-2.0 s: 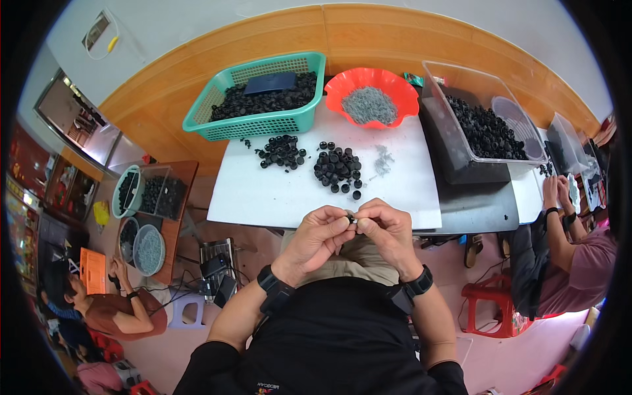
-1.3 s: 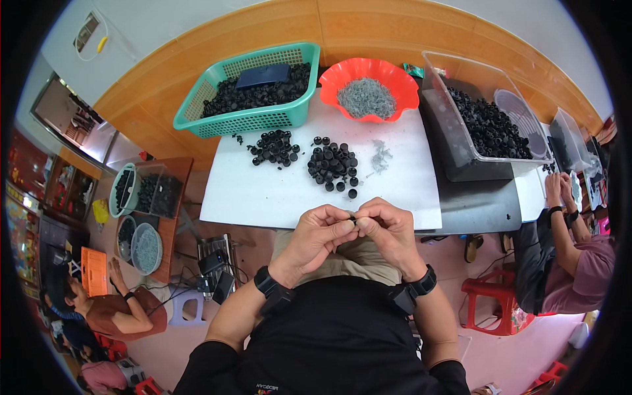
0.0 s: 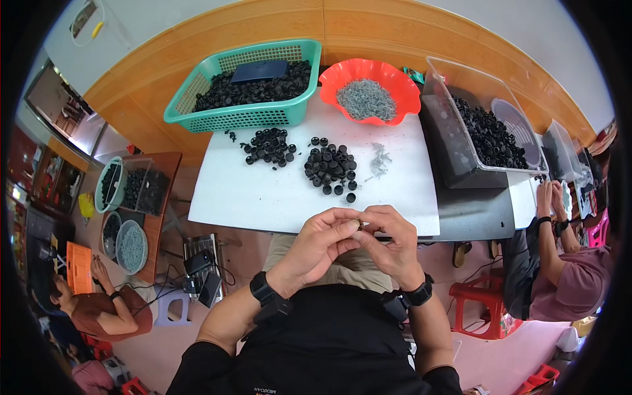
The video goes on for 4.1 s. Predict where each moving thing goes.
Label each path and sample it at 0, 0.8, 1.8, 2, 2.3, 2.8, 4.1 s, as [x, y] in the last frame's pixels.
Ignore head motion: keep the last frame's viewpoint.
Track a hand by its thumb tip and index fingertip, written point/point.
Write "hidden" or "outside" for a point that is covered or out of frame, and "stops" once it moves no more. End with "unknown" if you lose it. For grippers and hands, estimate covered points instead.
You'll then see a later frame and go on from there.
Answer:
small black plastic wheel: [360, 224] [364, 220] [385, 210] [386, 210] [387, 210] [387, 208] [368, 210]
left hand: [351, 223]/[359, 215] [349, 217]/[359, 214] [350, 207]/[353, 197] [348, 206]/[349, 195] [343, 206]/[346, 196] [343, 208]/[344, 198] [350, 220]/[353, 204]
right hand: [356, 234]/[358, 215] [361, 227]/[368, 214] [381, 216]/[385, 206] [382, 216]/[386, 207] [384, 215]/[387, 207] [384, 215]/[386, 206] [367, 216]/[368, 207]

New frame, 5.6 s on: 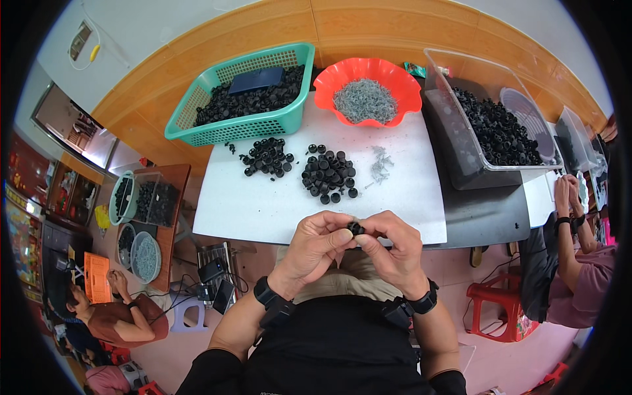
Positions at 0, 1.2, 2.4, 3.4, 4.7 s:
small black plastic wheel: [359, 230] [365, 228] [368, 227] [375, 234] [304, 165]
small black plastic wheel: [353, 227] [360, 225] [364, 224] [372, 232] [301, 165]
left hand: [344, 233]/[350, 216] [350, 230]/[359, 218] [355, 228]/[362, 220] [364, 234]/[371, 230] [303, 169]/[297, 162]

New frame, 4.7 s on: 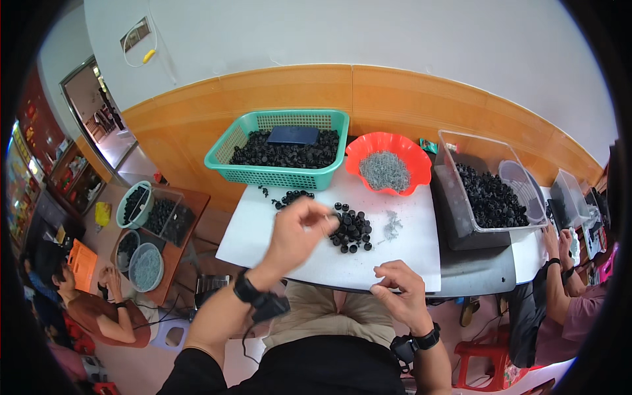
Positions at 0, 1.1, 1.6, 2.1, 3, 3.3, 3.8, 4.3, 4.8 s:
small black plastic wheel: [367, 246] [366, 246] [368, 248] [363, 255] [356, 268] [359, 275] [332, 257] [330, 251] [336, 241]
left hand: [333, 220]/[328, 213] [350, 265]/[349, 257] [352, 268]/[351, 261] [354, 270]/[354, 258] [358, 276]/[361, 267] [360, 281]/[363, 272] [334, 263]/[334, 254] [330, 256]/[328, 250] [336, 247]/[333, 236]
right hand: [371, 288]/[373, 272] [375, 255]/[375, 245] [372, 258]/[374, 256] [370, 267]/[373, 253] [395, 247]/[393, 241] [392, 245]/[385, 241] [395, 252]/[386, 245] [390, 257]/[388, 252] [386, 265]/[387, 261]

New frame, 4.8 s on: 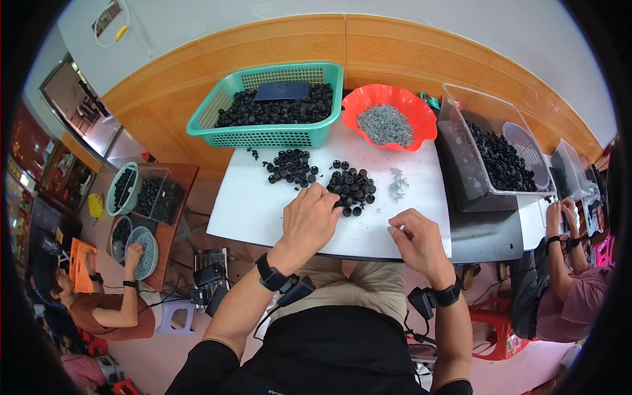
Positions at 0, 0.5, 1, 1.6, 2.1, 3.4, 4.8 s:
small black plastic wheel: [338, 204] [339, 207] [338, 208] [354, 227] [360, 229] [368, 243] [376, 246]
thin grey axle pin: [390, 227] [391, 230] [394, 227] [380, 228] [381, 231] [372, 243] hidden
left hand: [338, 211]/[334, 200] [338, 213]/[336, 201] [337, 216]/[338, 204] [353, 236]/[354, 223] [363, 237]/[363, 224] [366, 249]/[369, 236] [378, 250]/[379, 240]
right hand: [394, 230]/[394, 225] [394, 233]/[396, 229] [396, 232]/[398, 230] [381, 235]/[381, 226] [381, 237]/[382, 226] [371, 255]/[372, 244] [384, 256]/[381, 244]

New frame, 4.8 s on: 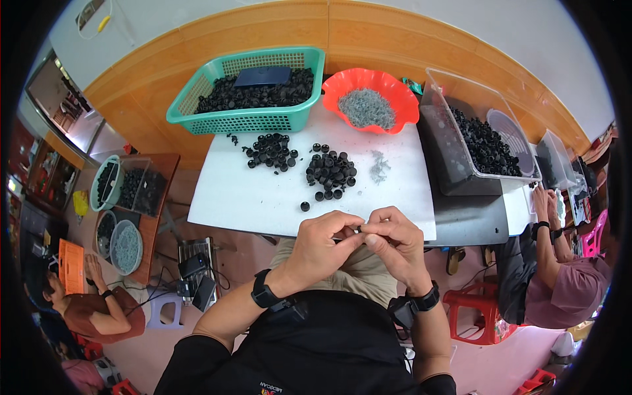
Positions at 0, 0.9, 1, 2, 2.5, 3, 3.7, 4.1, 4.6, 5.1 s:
small black plastic wheel: [358, 229] [365, 224] [365, 223] [373, 217] [377, 215] [377, 216] [376, 214] [350, 214] [347, 216] [337, 220]
small black plastic wheel: [305, 206] [305, 206] [305, 206] [305, 206] [304, 205] [313, 205] [313, 208] [329, 219] [329, 218] [323, 217]
thin grey axle pin: hidden hidden hidden [365, 217] [370, 215] [370, 215] [370, 214] [344, 214] [342, 217] [331, 219]
left hand: [361, 234]/[361, 224] [354, 223]/[362, 215] [355, 222]/[362, 215] [323, 227]/[321, 212] [304, 212]/[301, 199] [314, 213]/[314, 200] [308, 214]/[311, 201] [325, 224]/[324, 212] [323, 223]/[330, 212] [312, 221]/[320, 208]
right hand: [366, 240]/[363, 228] [362, 231]/[366, 216] [363, 230]/[366, 216] [371, 223]/[370, 212] [375, 221]/[374, 210] [376, 222]/[373, 211] [376, 221]/[373, 210] [349, 220]/[347, 208] [348, 223]/[345, 211] [335, 227]/[336, 213]

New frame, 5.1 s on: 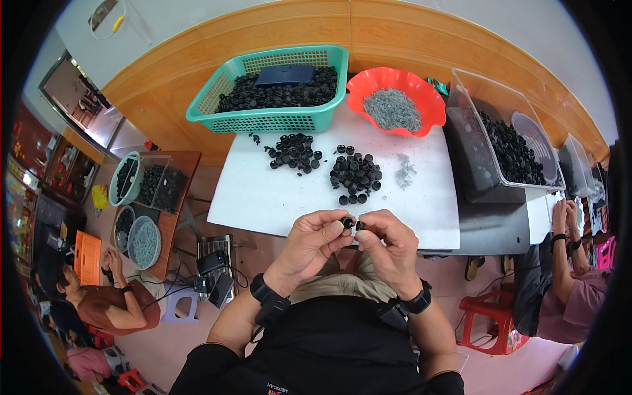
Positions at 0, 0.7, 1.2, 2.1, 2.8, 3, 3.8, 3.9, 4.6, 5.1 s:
small black plastic wheel: [360, 226] [357, 230] [361, 232] [363, 231] [366, 235] [370, 234] [373, 245] [372, 244] [367, 250] [354, 225]
small black plastic wheel: [347, 222] [351, 227] [355, 228] [360, 228] [363, 232] [368, 230] [371, 244] [370, 244] [364, 249] [352, 224]
left hand: [335, 225]/[344, 212] [340, 229]/[349, 217] [344, 230]/[352, 221] [351, 228]/[357, 220] [356, 235]/[364, 229] [358, 234]/[365, 229] [365, 243]/[367, 245] [364, 242]/[365, 244] [359, 249]/[360, 248] [348, 226]/[349, 225]
right hand: [359, 233]/[360, 219] [356, 234]/[356, 222] [361, 237]/[360, 225] [362, 237]/[366, 224] [370, 237]/[370, 228] [371, 236]/[372, 227] [367, 249]/[372, 237] [366, 251]/[370, 237] [361, 257]/[363, 244] [364, 248]/[367, 230]

